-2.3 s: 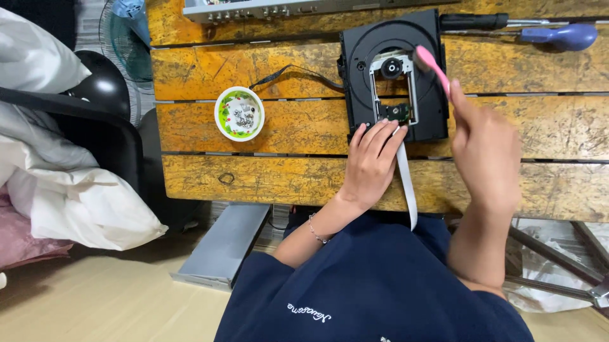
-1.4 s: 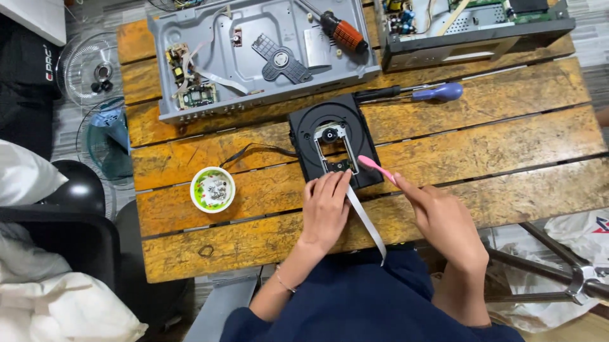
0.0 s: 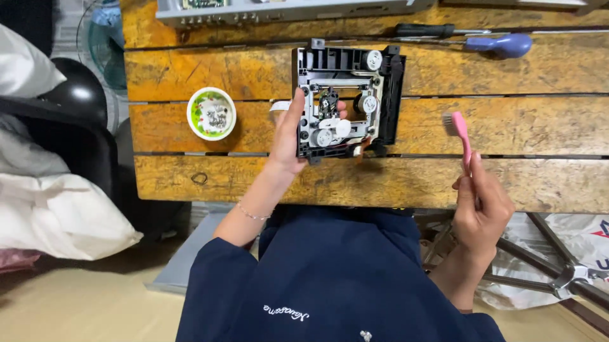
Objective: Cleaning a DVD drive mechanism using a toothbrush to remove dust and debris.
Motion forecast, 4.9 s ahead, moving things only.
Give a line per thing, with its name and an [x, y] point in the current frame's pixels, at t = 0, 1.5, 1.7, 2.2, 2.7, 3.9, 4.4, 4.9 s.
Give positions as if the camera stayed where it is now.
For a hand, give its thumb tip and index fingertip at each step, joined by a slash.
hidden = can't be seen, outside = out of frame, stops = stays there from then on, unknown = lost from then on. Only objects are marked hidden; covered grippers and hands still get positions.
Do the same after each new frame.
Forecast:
pink toothbrush: [466, 147] [464, 152] [426, 145] [402, 95] [425, 93] [417, 105] [414, 88] [417, 99]
black DVD drive mechanism: [347, 103] [345, 109] [349, 108] [351, 110] [352, 110] [355, 110] stops
left hand: [303, 93]/[335, 97] [304, 113]/[286, 98] [299, 117]/[291, 96] [345, 136]/[330, 98] [234, 159]/[191, 168] [369, 159]/[347, 120] stops
right hand: [468, 175]/[474, 156] [478, 186]/[475, 160] [445, 180]/[440, 152] [418, 135]/[414, 103] [436, 133]/[436, 107] [429, 150]/[430, 114] [426, 135]/[427, 96] [428, 144]/[430, 112]

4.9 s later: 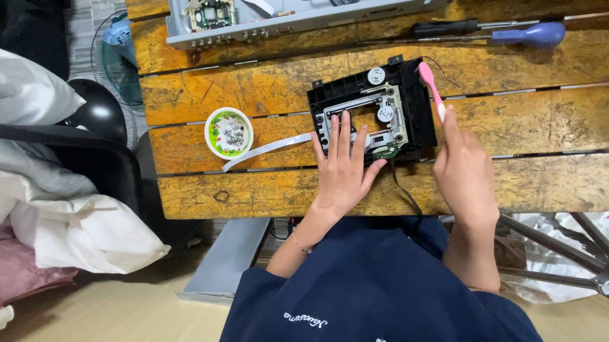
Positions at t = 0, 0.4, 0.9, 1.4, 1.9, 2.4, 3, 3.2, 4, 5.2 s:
pink toothbrush: [436, 96] [436, 145] [431, 143] [442, 152] [435, 148] [432, 147] [434, 144] [418, 125] [418, 116] [403, 142]
black DVD drive mechanism: [372, 114] [367, 113] [363, 110] [359, 109] [360, 106] [356, 106] [360, 106] [358, 106] [361, 105] [365, 106]
left hand: [386, 160]/[364, 124] [385, 162]/[361, 124] [380, 159]/[361, 125] [374, 159]/[358, 122] [371, 153]/[372, 128] [371, 153]/[355, 122] [375, 155]/[357, 124] [373, 157]/[358, 126] [378, 156]/[358, 122] [380, 156]/[359, 121]
right hand: [450, 143]/[451, 109] [452, 193]/[450, 151] [454, 186]/[440, 151] [468, 198]/[453, 168] [463, 190]/[446, 150] [452, 189]/[444, 147] [455, 191]/[443, 153] [434, 165]/[425, 133] [430, 157]/[427, 128] [415, 182]/[417, 148]

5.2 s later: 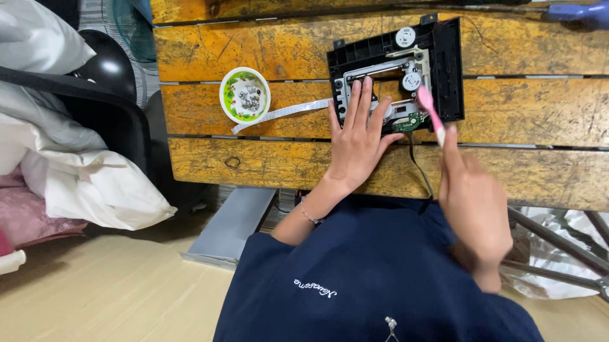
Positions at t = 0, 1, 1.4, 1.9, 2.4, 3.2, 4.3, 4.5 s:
pink toothbrush: [436, 121] [459, 91] [450, 86] [452, 88] [448, 89] [457, 102] [444, 92] [442, 95]
black DVD drive mechanism: [396, 79] [385, 72] [382, 72] [383, 77] [390, 70] [386, 79] [406, 82] [407, 82]
left hand: [405, 134]/[389, 94] [398, 89]/[411, 53] [395, 85]/[401, 64] [394, 81]/[405, 62] [398, 116]/[409, 84] [410, 126]/[418, 110] [416, 131]/[429, 113] [423, 130]/[428, 115]
right hand: [443, 164]/[450, 128] [464, 132]/[470, 102] [457, 126]/[459, 99] [455, 128]/[457, 101] [452, 130]/[454, 100] [469, 152]/[464, 110] [451, 151]/[456, 100] [450, 157]/[455, 104]

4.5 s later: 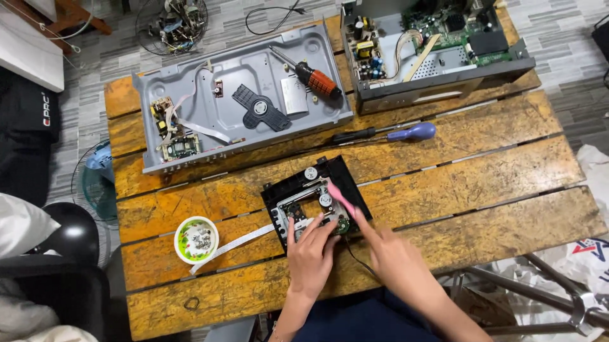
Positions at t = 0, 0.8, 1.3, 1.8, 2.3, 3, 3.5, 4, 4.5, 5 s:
pink toothbrush: [346, 204] [371, 234] [364, 222] [362, 212] [361, 210] [366, 214] [353, 216] [354, 219] stops
left hand: [339, 235]/[338, 223] [342, 233]/[340, 230] [328, 227]/[325, 217] [320, 230]/[322, 223] [317, 228]/[297, 207] [324, 227]/[321, 214] [320, 225]/[321, 215] [315, 225]/[318, 215] stops
right hand: [373, 249]/[357, 209] [393, 278]/[381, 241] [395, 236]/[364, 228] [421, 221]/[367, 208] [391, 214]/[356, 209] [408, 211]/[370, 208] [393, 215]/[360, 212] [370, 219]/[360, 216] [377, 215]/[354, 212] [400, 231]/[359, 213]

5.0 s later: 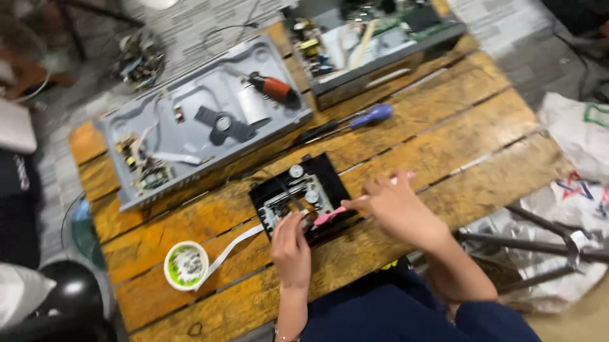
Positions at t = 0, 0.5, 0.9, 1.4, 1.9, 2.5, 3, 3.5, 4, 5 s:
pink toothbrush: [338, 210] [329, 213] [335, 209] [323, 217] [316, 208] [300, 215] [295, 200] [300, 192] [306, 189] [308, 189]
black DVD drive mechanism: [302, 198] [303, 201] [301, 202] [301, 200] [295, 204] [290, 206] [291, 209] [305, 201] [314, 203] [314, 202]
left hand: [300, 225]/[302, 214] [286, 233]/[289, 212] [290, 226]/[296, 214] [280, 231]/[289, 215] [273, 250]/[261, 214] [276, 256]/[249, 220] [275, 265]/[243, 227] [319, 221]/[267, 210] [345, 234]/[276, 206] [342, 233]/[275, 203]
right hand: [385, 209]/[342, 201] [360, 225]/[331, 207] [376, 205]/[339, 201] [357, 221]/[320, 215] [359, 203]/[316, 201] [327, 213]/[309, 216] [328, 203]/[304, 201] [324, 199]/[293, 193] [342, 194]/[303, 186] [351, 199]/[311, 187]

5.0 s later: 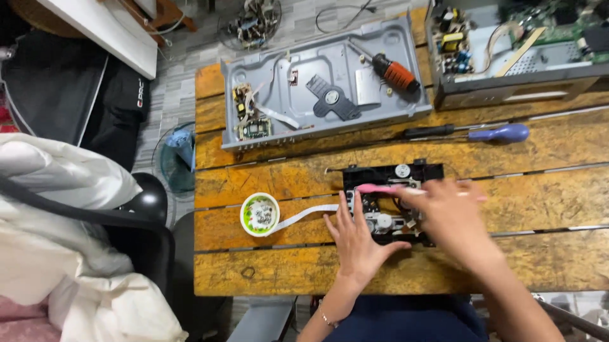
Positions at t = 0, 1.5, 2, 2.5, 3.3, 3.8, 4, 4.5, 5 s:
pink toothbrush: [392, 190] [418, 189] [403, 190] [388, 184] [413, 180] [408, 179] [397, 183] [391, 186] [389, 189]
left hand: [411, 245]/[354, 192] [407, 245]/[351, 193] [407, 245]/[352, 191] [410, 244]/[354, 190] [409, 244]/[353, 193] [409, 245]/[353, 194] [409, 246]/[352, 195] [404, 250]/[353, 194] [399, 251]/[351, 195]
right hand: [436, 216]/[396, 189] [468, 211]/[432, 189] [445, 209]/[410, 186] [425, 191]/[397, 178] [459, 202]/[423, 180] [454, 194]/[418, 175] [443, 206]/[405, 179] [426, 208]/[394, 189] [416, 212]/[390, 192]

